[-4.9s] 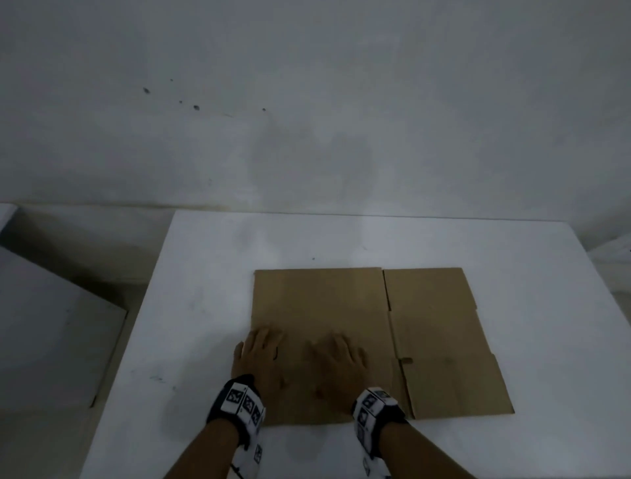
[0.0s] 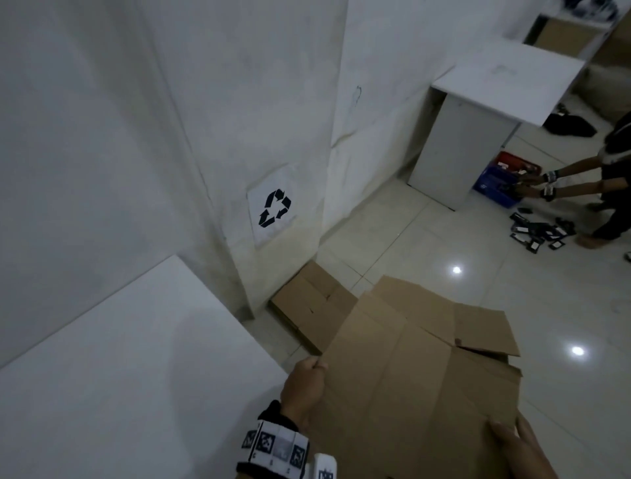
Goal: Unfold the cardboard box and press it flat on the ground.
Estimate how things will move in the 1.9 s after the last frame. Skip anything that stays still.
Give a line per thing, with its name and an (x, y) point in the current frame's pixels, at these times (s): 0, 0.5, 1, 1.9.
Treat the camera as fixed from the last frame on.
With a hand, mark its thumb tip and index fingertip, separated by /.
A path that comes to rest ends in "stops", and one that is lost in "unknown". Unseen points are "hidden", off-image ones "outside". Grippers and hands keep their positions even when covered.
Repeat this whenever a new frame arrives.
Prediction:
flattened brown cardboard box: (414, 390) (436, 339) (421, 323) (353, 327)
left hand: (325, 360)/(330, 372) (380, 350)/(394, 345) (387, 365)/(378, 364) (364, 375)/(356, 364)
right hand: (600, 437)/(603, 420) (491, 333)/(485, 320) (455, 299)/(447, 290) (388, 317)/(376, 310)

